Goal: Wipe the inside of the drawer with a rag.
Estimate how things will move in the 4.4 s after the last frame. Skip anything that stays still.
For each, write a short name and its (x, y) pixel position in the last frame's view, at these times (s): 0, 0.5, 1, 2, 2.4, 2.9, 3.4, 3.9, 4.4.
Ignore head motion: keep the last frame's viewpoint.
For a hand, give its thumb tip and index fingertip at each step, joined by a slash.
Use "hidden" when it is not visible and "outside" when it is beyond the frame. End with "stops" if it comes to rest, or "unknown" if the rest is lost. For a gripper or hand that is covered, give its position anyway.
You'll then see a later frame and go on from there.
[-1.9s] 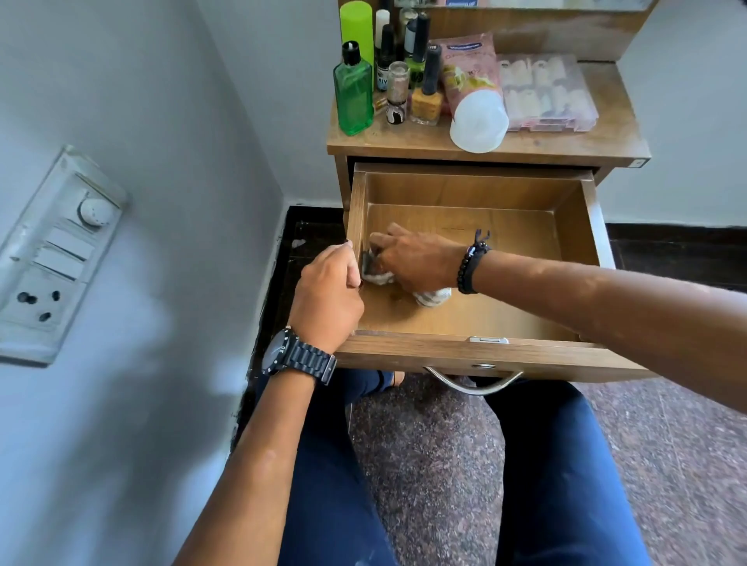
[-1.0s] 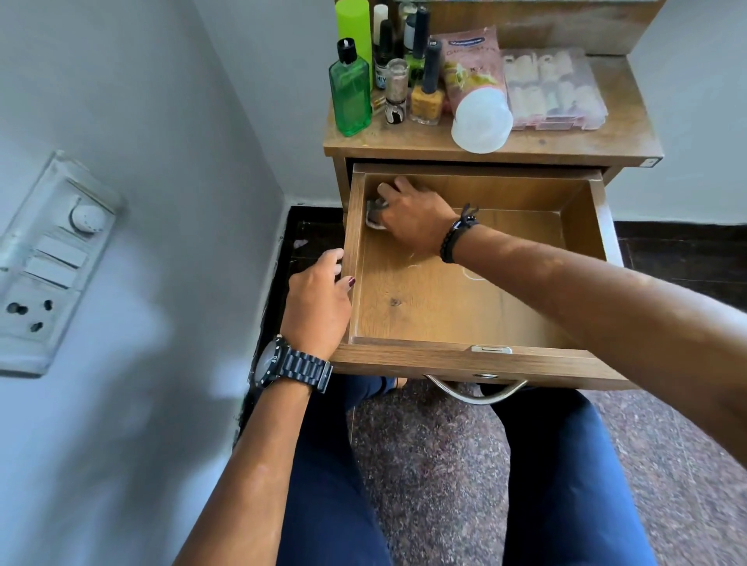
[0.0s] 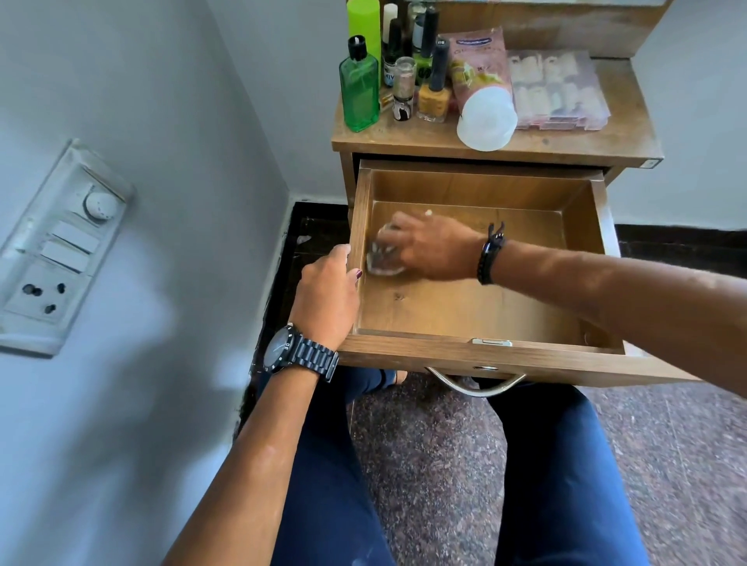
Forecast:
checkered rag: (383, 257) (384, 274) (400, 213) (419, 238) (438, 322) (399, 234) (435, 321) (444, 242) (442, 302)
left hand: (356, 263)/(348, 236) (359, 262)/(350, 238) (358, 263)/(347, 238) (356, 265)/(358, 234) (355, 265)/(360, 233) (356, 265)/(359, 230) (372, 265)/(365, 245) (380, 273)/(363, 233) (380, 277)/(373, 239)
right hand: (406, 268)/(375, 263) (400, 284)/(375, 273) (416, 214)/(387, 204) (425, 222)/(420, 215) (410, 308)/(394, 304) (398, 211)/(387, 209) (411, 302)/(385, 303) (435, 231)/(435, 215) (430, 288)/(415, 276)

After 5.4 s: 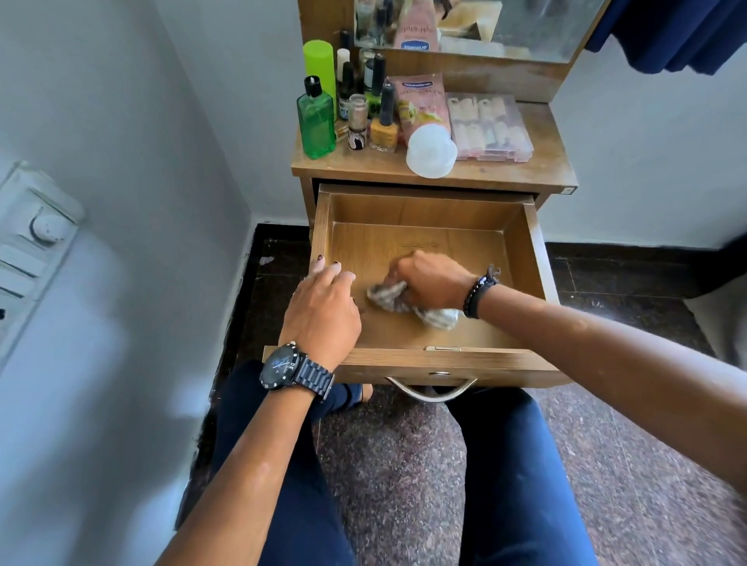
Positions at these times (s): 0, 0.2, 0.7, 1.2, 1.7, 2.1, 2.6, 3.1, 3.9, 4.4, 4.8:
checkered rag: (409, 305) (403, 244) (440, 337) (425, 265) (445, 327) (448, 273) (464, 320) (463, 271) (488, 337) (479, 257) (514, 339)
left hand: (347, 291)/(350, 269) (346, 291)/(352, 269) (385, 287)/(389, 271) (386, 292)/(388, 274) (385, 294)/(384, 275) (382, 295)/(381, 277) (386, 295)/(383, 279) (384, 294)/(383, 276) (422, 286)/(410, 300) (417, 290)/(410, 298) (438, 286)/(422, 309)
right hand: (401, 291)/(386, 281) (414, 226)/(409, 229) (415, 334)/(401, 326) (426, 241)/(420, 233) (436, 308)/(416, 300) (458, 252)/(449, 249) (453, 307)/(432, 297) (465, 246)/(457, 242) (476, 319)/(452, 311) (477, 240)/(470, 232) (494, 324)/(469, 323)

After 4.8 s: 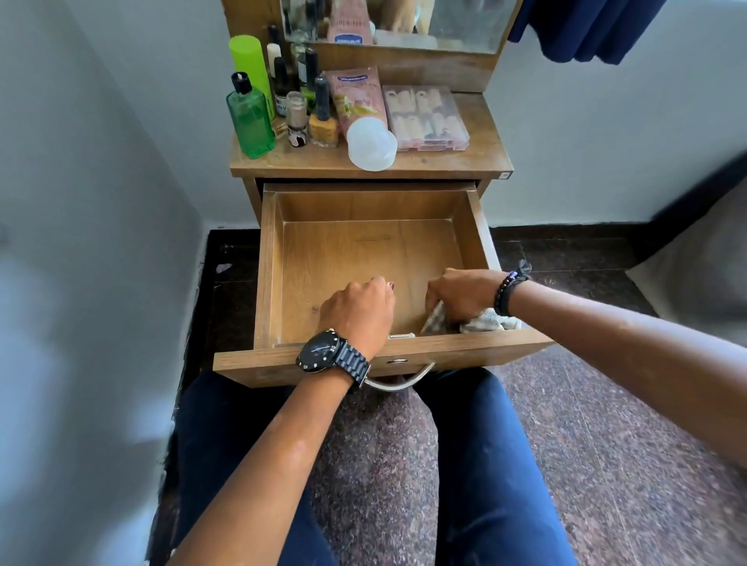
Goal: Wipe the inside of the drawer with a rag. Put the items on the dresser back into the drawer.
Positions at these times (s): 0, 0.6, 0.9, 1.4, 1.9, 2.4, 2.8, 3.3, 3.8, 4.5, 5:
checkered rag: (467, 321) (436, 251) (462, 322) (460, 297) (459, 276) (477, 320) (434, 315) (320, 316) (388, 261) (485, 227) (502, 99)
left hand: (388, 277)/(376, 301) (399, 279)/(381, 301) (401, 280)/(382, 306) (395, 282)/(381, 299) (385, 285)/(379, 300) (366, 286)/(371, 285) (246, 259)/(251, 247) (246, 259)/(246, 244) (361, 226)/(342, 235) (460, 178)/(428, 169) (476, 106)/(487, 85)
right hand: (447, 309)/(424, 310) (438, 231)/(433, 225) (446, 308)/(434, 309) (425, 228)/(423, 229) (433, 235)/(430, 224) (439, 315)/(458, 317) (411, 315)/(415, 324) (304, 317)/(300, 324) (379, 239)/(356, 232) (500, 224)/(480, 200) (497, 112)/(492, 83)

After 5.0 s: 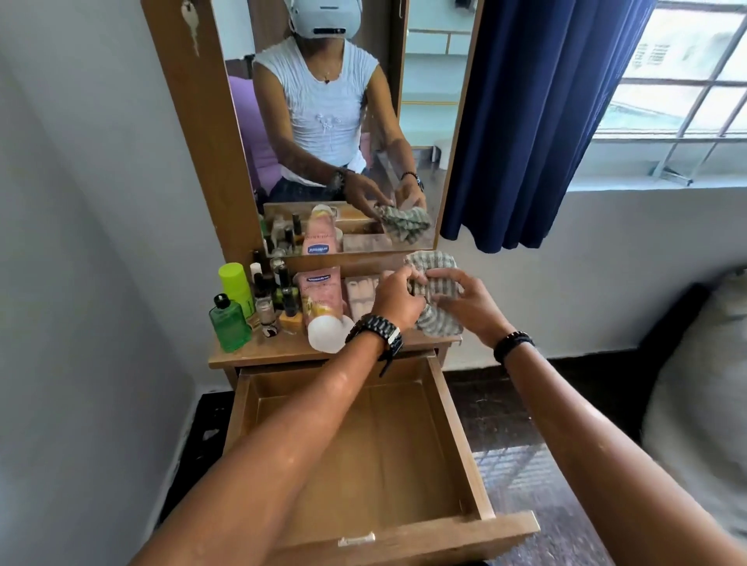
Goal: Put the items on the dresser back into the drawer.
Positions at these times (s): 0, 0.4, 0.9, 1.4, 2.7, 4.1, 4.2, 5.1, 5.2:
clear plastic box of fake nails: (364, 294) (364, 294) (364, 294) (364, 294) (380, 325) (310, 470) (296, 464) (270, 448) (271, 450)
left hand: (415, 298)/(422, 281) (416, 292)/(418, 284) (408, 318)/(405, 285) (406, 352)/(402, 303) (355, 369)/(349, 341) (292, 490)/(290, 493) (285, 487)/(281, 489) (288, 478)/(284, 466) (292, 457)/(294, 444)
right hand: (435, 298)/(427, 278) (433, 297)/(427, 277) (436, 294)/(433, 281) (429, 307)/(426, 292) (376, 369)/(371, 341) (347, 465)/(337, 458) (334, 458)/(328, 446) (333, 453)/(314, 458) (341, 437)/(335, 429)

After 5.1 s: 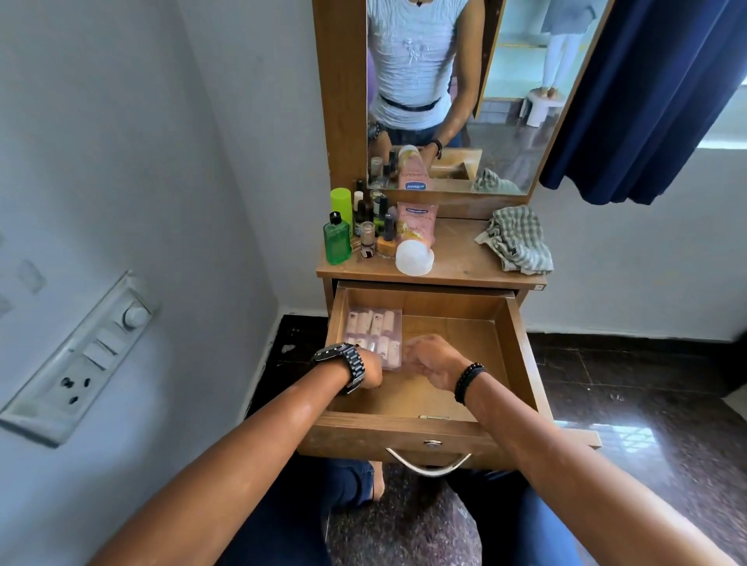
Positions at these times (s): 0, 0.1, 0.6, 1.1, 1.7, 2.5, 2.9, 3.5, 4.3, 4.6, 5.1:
pink Vaseline lotion tube: (416, 235) (416, 235) (418, 231) (437, 224) (480, 350) (498, 374) (507, 383) (483, 373) stops
round white nail polish remover jar: (422, 259) (422, 259) (422, 259) (422, 259) (422, 259) (422, 259) (422, 259) (416, 259) (415, 319) (367, 383) (353, 386)
left hand: (376, 371)/(370, 365) (380, 356)/(379, 349) (414, 237)/(397, 245) (432, 261)/(416, 263) (479, 368)/(470, 380) (489, 392)/(490, 404) (490, 369)/(470, 379) (406, 262)/(412, 288) (401, 322)/(399, 345) (345, 355)/(342, 354) (331, 363)/(332, 342)
right hand: (413, 361)/(396, 362) (422, 348)/(415, 343) (432, 241)/(430, 255) (441, 266)/(447, 268) (488, 388)/(489, 325) (516, 401)/(483, 376) (510, 385)/(491, 368) (428, 283)/(422, 248) (408, 343)/(416, 306) (370, 402)/(369, 368) (360, 403)/(360, 376)

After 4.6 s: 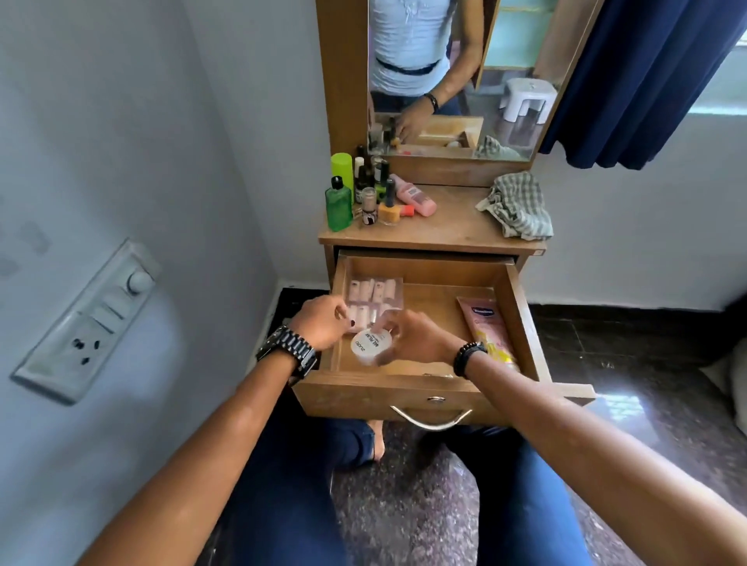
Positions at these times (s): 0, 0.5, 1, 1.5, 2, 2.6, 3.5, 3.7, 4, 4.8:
green bottle with black cap: (338, 205) (338, 205) (338, 205) (339, 201) (338, 211) (378, 305) (395, 356) stops
orange nail polish bottle: (389, 210) (389, 210) (389, 210) (388, 209) (387, 208) (410, 250) (426, 349) (424, 356) (416, 363) (416, 367)
left hand: (349, 318)/(347, 318) (335, 327)/(336, 307) (341, 290)/(346, 273) (349, 202)/(324, 183) (350, 205)/(334, 200) (393, 304)/(382, 292) (401, 358)/(382, 347) (394, 359)/(381, 329) (395, 361)/(397, 330) (385, 257)/(382, 246)
right hand: (374, 362)/(373, 331) (365, 364)/(363, 339) (380, 294)/(371, 287) (384, 190)/(378, 161) (391, 195)/(391, 176) (423, 230)/(428, 224) (432, 324)/(431, 319) (425, 331)/(425, 325) (414, 341)/(415, 337) (407, 262)/(402, 259)

